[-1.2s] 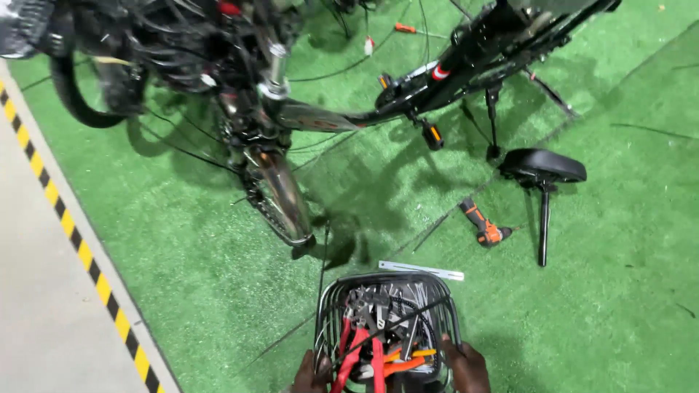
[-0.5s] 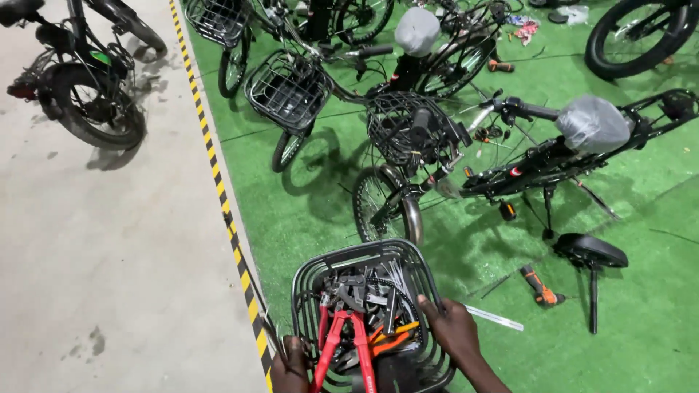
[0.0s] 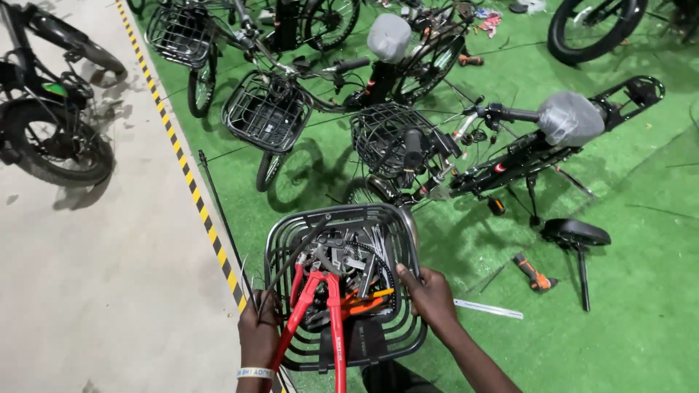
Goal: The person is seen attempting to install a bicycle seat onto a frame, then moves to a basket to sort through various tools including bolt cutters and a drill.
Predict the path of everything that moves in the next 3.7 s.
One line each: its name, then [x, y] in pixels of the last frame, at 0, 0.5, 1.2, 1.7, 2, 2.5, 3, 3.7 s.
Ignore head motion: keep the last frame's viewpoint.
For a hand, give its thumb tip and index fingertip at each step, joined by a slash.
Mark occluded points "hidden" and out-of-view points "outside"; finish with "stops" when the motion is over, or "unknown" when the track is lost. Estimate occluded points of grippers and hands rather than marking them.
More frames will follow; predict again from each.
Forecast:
black basket of tools: [343, 287] [447, 340] outside outside outside outside outside outside
bunch of thin black rods and cables: [253, 293] [350, 301] [550, 304] [689, 237] outside outside outside outside
left hand: [267, 294]/[278, 305] [362, 307]/[368, 315] [556, 319]/[552, 332] [697, 247]/[696, 258] outside outside outside outside
right hand: [402, 267]/[403, 282] [520, 348]/[534, 387] outside outside outside outside outside outside

